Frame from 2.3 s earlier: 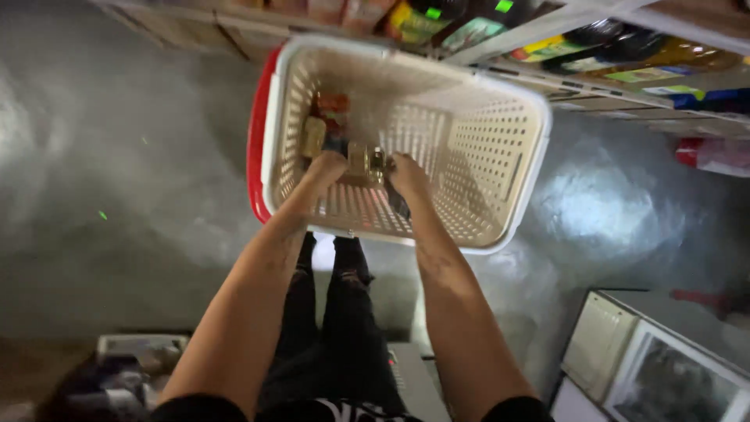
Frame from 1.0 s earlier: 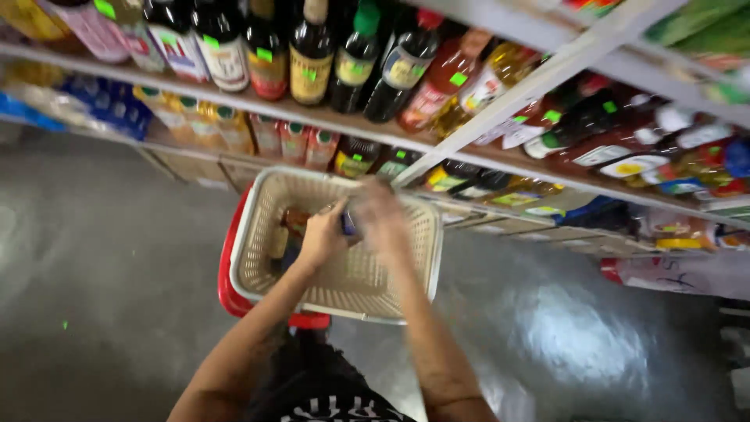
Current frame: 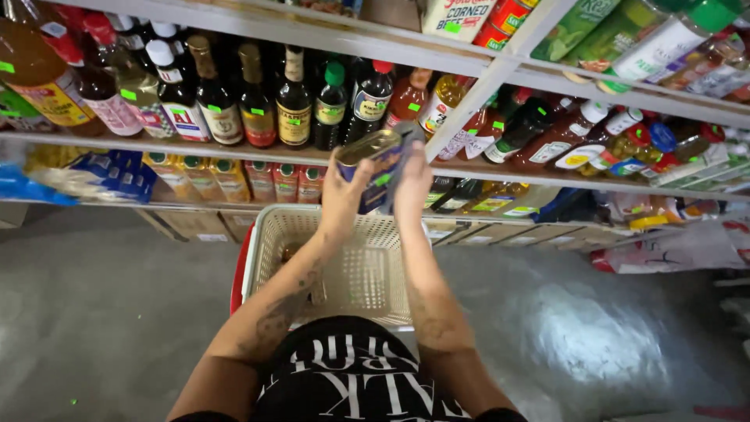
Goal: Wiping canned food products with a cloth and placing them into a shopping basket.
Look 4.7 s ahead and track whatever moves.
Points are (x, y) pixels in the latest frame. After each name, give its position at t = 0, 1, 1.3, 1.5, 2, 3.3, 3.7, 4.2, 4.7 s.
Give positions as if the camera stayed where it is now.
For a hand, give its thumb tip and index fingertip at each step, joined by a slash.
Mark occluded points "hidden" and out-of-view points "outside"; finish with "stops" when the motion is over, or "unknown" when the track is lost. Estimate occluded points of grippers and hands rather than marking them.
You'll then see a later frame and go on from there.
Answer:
blue rectangular meat can with gold lid: (373, 166) (363, 182) (349, 178) (358, 202) (349, 181) (355, 167) (342, 164) (347, 188) (349, 177)
gray wiping cloth: (401, 162) (399, 182) (360, 187) (370, 160) (370, 162) (364, 217) (361, 180) (357, 182) (375, 177)
left hand: (369, 161)/(356, 146) (384, 220)/(332, 128) (366, 227)/(332, 132) (370, 225)/(338, 134) (334, 162)/(354, 143) (358, 170)/(339, 140) (353, 162)/(340, 159) (357, 190)/(345, 164) (359, 182)/(334, 162)
right hand: (407, 154)/(400, 143) (399, 172)/(402, 151) (362, 205)/(366, 193) (377, 170)/(377, 160) (368, 170)/(373, 144) (390, 173)/(377, 165) (377, 161)/(385, 146) (352, 173)/(370, 164) (382, 159)/(384, 158)

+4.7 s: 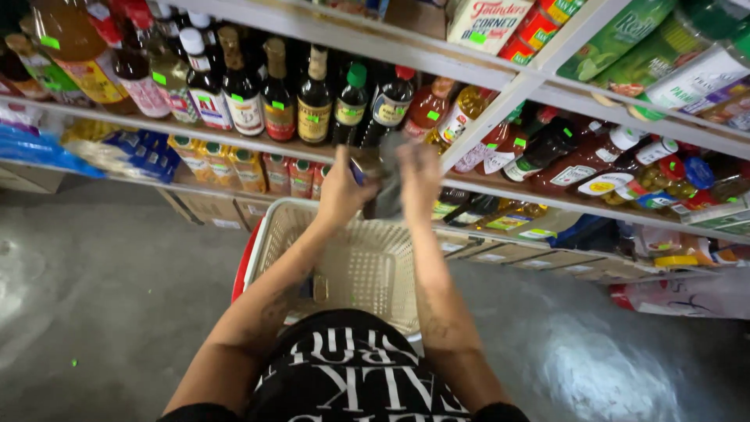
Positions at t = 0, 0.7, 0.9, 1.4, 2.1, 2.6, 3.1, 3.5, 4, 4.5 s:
blue rectangular meat can with gold lid: (366, 171) (363, 150) (374, 168) (381, 191) hidden hidden (378, 183) (366, 160) (359, 169) (344, 156)
gray wiping cloth: (391, 173) (392, 164) (420, 167) (398, 190) (374, 158) (378, 170) (411, 184) (392, 195) (384, 186) (376, 192)
left hand: (376, 177)/(353, 155) (355, 151)/(352, 155) (385, 176)/(360, 150) (384, 198)/(380, 165) (380, 186)/(366, 156) (373, 196)/(363, 163) (385, 204)/(373, 164) (380, 169)/(346, 130) (333, 151)/(365, 147) (299, 152)/(343, 136)
right hand: (401, 156)/(403, 155) (390, 166)/(419, 153) (436, 150)/(439, 145) (406, 147)/(401, 139) (379, 178)/(395, 159) (375, 171)/(386, 158) (422, 167)/(406, 159) (399, 195)/(405, 173) (379, 172)/(391, 155) (389, 181)/(382, 169)

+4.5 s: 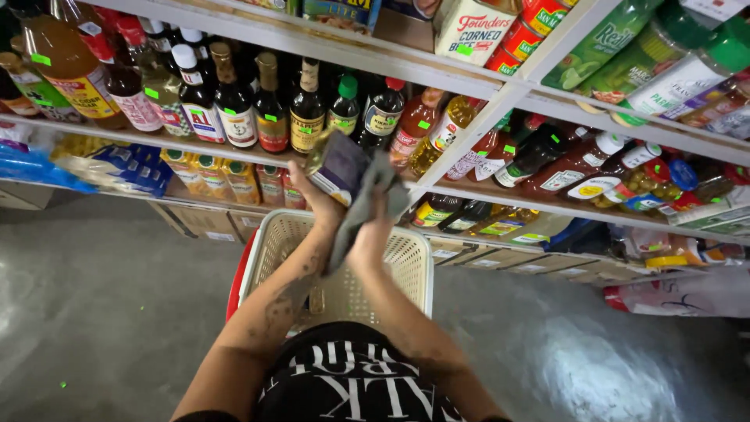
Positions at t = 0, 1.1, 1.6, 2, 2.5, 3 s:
blue rectangular meat can with gold lid: (335, 168) (359, 199) (378, 135) outside outside outside
gray wiping cloth: (368, 202) (382, 190) (403, 173) (494, 47) outside outside
left hand: (290, 165)/(334, 148) (337, 167)/(367, 161) (361, 130)/(347, 102) (418, 20)/outside outside outside
right hand: (380, 190)/(373, 179) (380, 153)/(373, 145) (381, 178)/(417, 137) (471, 38)/outside outside outside

